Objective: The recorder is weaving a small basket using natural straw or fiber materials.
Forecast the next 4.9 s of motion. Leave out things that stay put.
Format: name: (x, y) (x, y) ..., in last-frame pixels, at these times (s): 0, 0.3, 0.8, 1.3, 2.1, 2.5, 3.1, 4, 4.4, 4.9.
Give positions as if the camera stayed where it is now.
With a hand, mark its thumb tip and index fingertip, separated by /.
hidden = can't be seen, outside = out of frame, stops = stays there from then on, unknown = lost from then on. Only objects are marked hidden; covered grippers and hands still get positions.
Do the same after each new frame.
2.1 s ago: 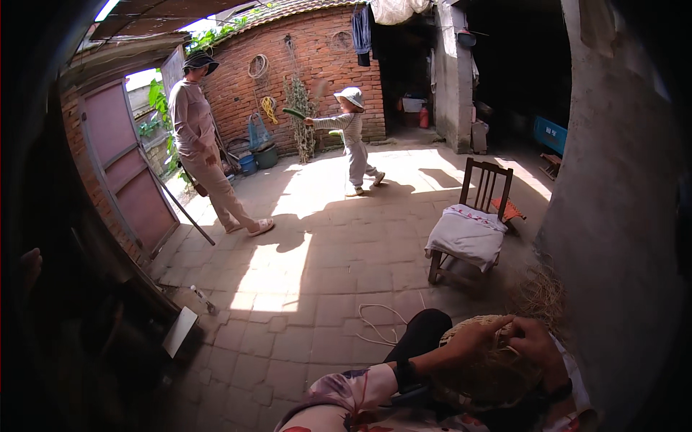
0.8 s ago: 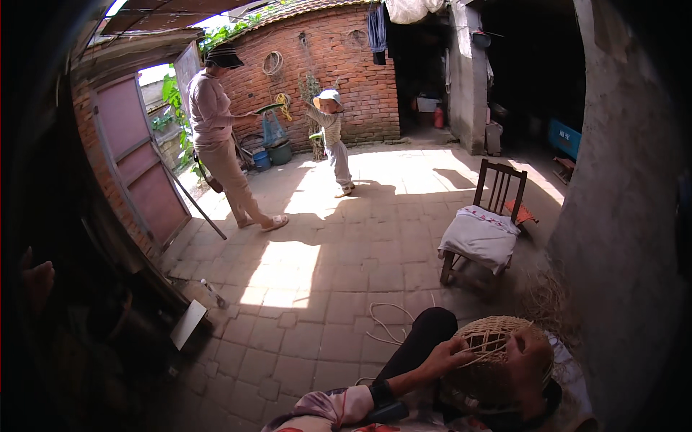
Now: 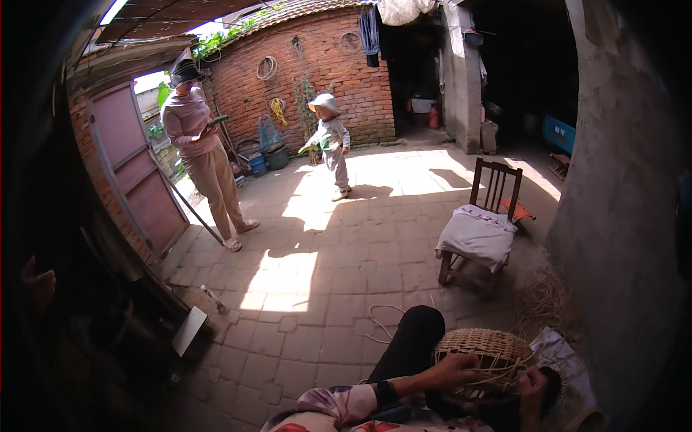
partly woven straw basket: (483, 362) (495, 357) (495, 357) (494, 357) (492, 361) (490, 351) (497, 357) (505, 360) (499, 363) (500, 362)
long straw weaving strand: (500, 373) (441, 313) (507, 337) (509, 367) (506, 366) (476, 348) (437, 322) (437, 333) (398, 322) (422, 343)
left hand: (477, 373)/(474, 369) (436, 315)/(438, 308) (493, 338)/(498, 328) (480, 375)/(509, 350) (496, 375)/(516, 342) (506, 365)/(516, 344) (427, 323)/(430, 307) (483, 361)/(483, 356) (357, 304)/(355, 304) (473, 353)/(475, 347)
right hand: (521, 375)/(523, 383) (560, 344)/(559, 346) (518, 356)/(515, 344) (519, 368)/(520, 369) (504, 368)/(505, 363) (509, 366)/(506, 364) (551, 352)/(552, 349) (538, 367)/(541, 357) (545, 378)/(547, 370) (548, 376)/(550, 370)

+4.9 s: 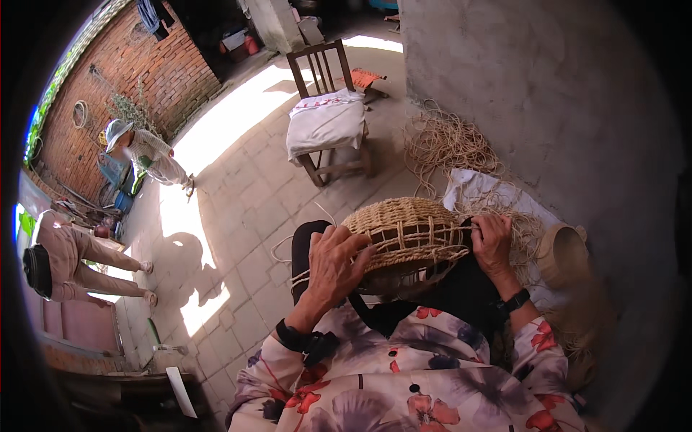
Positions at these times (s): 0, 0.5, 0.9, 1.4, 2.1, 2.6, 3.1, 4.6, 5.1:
long straw weaving strand: (301, 276) (243, 324) (275, 303) (303, 270) (315, 247) (321, 235) (389, 237) (410, 229) (425, 223)
left hand: (365, 254)/(362, 246) (183, 299)/(180, 299) (355, 255)/(358, 239) (383, 261)/(392, 251) (285, 253)/(285, 243) (306, 237)/(308, 232) (375, 264)/(385, 239) (383, 247)/(382, 244) (403, 236)/(401, 236)
right hand: (478, 228)/(477, 222) (484, 224)/(484, 221) (428, 248)/(425, 233) (447, 244)/(439, 230) (405, 239)/(396, 196) (339, 227)/(330, 240) (404, 232)/(409, 231) (449, 227)/(451, 220) (457, 226)/(463, 223)

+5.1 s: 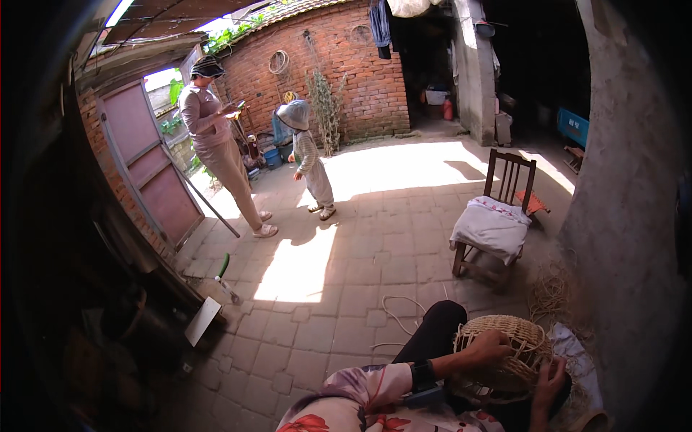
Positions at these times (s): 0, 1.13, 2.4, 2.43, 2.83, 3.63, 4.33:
partly woven straw basket: (500, 354) (501, 356) (512, 355) (512, 355) (515, 353) (525, 352) (502, 349)
long straw weaving strand: (528, 351) (369, 323) (496, 356) (496, 356) (495, 356) (462, 376) (507, 350)
left hand: (509, 352)/(505, 351) (306, 300)/(300, 287) (480, 364)/(480, 354) (479, 363)/(479, 355) (478, 352)/(475, 352) (495, 342)/(503, 336) (486, 359)/(513, 335)
right hand: (545, 365)/(549, 365) (559, 364)/(561, 358) (535, 385)/(534, 369) (535, 386)/(534, 369) (516, 369)/(515, 357) (491, 359)/(499, 323) (517, 351)/(521, 352)

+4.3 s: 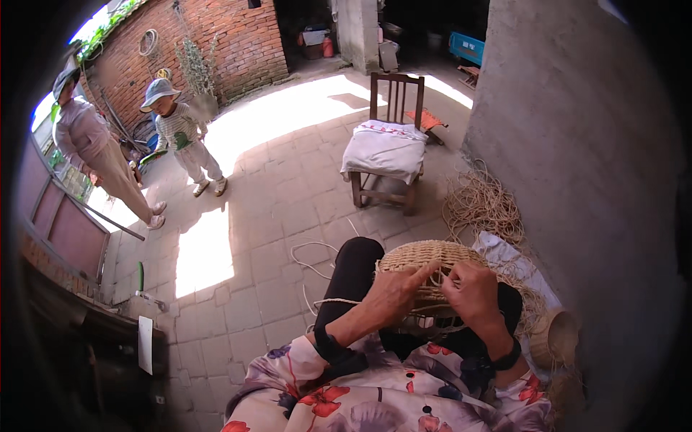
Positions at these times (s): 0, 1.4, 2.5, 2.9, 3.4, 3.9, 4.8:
partly woven straw basket: (430, 279) (436, 284) (445, 286) (445, 286) (430, 284) (426, 282) (418, 284)
long straw weaving strand: (437, 279) (458, 282) (436, 270) (453, 280) (462, 284) (452, 282) (343, 308)
left hand: (416, 292)/(438, 262) (415, 276)/(425, 265) (407, 272)/(416, 268) (437, 265)/(441, 257) (435, 297)/(463, 268) (438, 292)/(461, 257) (453, 279)/(470, 247)
right hand: (448, 277)/(454, 279) (489, 277)/(492, 275) (481, 255)/(477, 245) (463, 287)/(466, 278) (469, 281)/(472, 282) (461, 273)/(465, 273) (453, 279)/(460, 276)

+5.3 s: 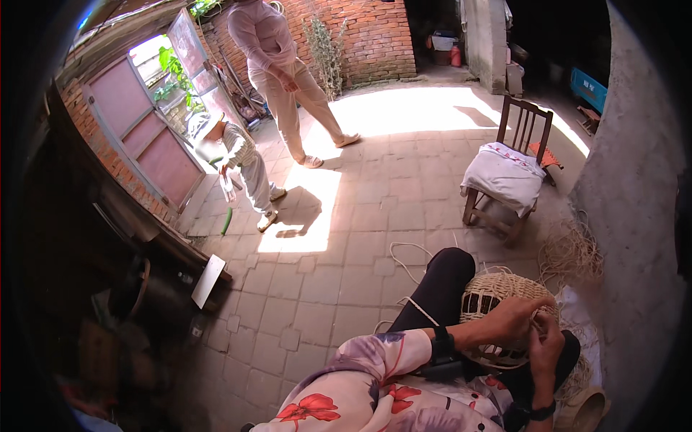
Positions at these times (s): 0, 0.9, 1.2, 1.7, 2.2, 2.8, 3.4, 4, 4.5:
partly woven straw basket: (504, 315) (518, 322) (522, 323) (504, 320) (517, 318) (520, 321) (526, 324) (522, 322) (530, 318)
long straw weaving strand: (535, 319) (515, 315) (520, 308) (471, 274) (491, 277) (423, 258) (451, 280) (408, 265) (468, 294)
left hand: (530, 323)/(550, 300) (496, 295)/(498, 278) (503, 288)/(506, 271) (461, 255)/(465, 247) (477, 294)/(482, 288) (392, 237)/(383, 237) (506, 318)/(509, 311) (360, 240)/(360, 226) (524, 325)/(526, 322)
right hand: (535, 325)/(540, 314) (553, 338)/(557, 333) (552, 334)/(558, 328) (561, 340)/(562, 339) (567, 336)/(568, 333) (566, 342)/(568, 338) (564, 339)/(565, 335) (561, 341)/(562, 337) (539, 347)/(544, 330)

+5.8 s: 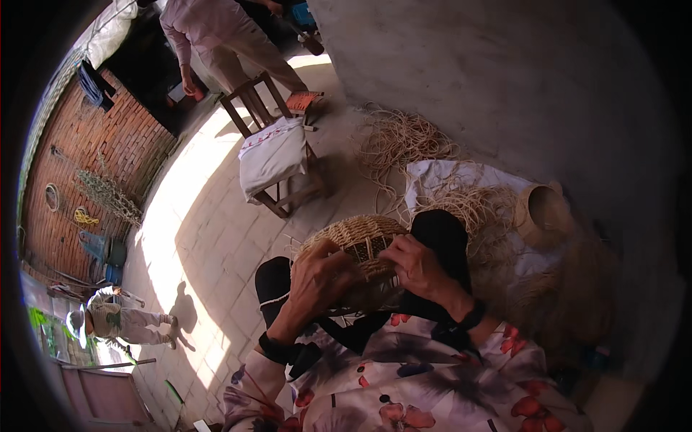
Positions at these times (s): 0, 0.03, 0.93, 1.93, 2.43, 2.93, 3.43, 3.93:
partly woven straw basket: (357, 259) (357, 259) (338, 269) (341, 267) (344, 271) (271, 326) (351, 270) (349, 270)
long straw weaving strand: (276, 299) (274, 298) (254, 309) (254, 306) (259, 314) (260, 351) (378, 278) (379, 263)
left hand: (347, 274)/(343, 267) (343, 272)/(339, 264) (319, 306)/(320, 303) (316, 294)/(318, 291) (337, 292)/(342, 286) (265, 294)/(271, 273) (325, 272)/(325, 251) (369, 279)/(369, 242)
right hand: (403, 261)/(388, 253) (401, 261)/(387, 254) (372, 260)/(352, 256) (372, 250)/(366, 239) (393, 249)/(391, 236) (285, 336)/(246, 258) (387, 260)/(390, 260) (384, 260)/(390, 260)

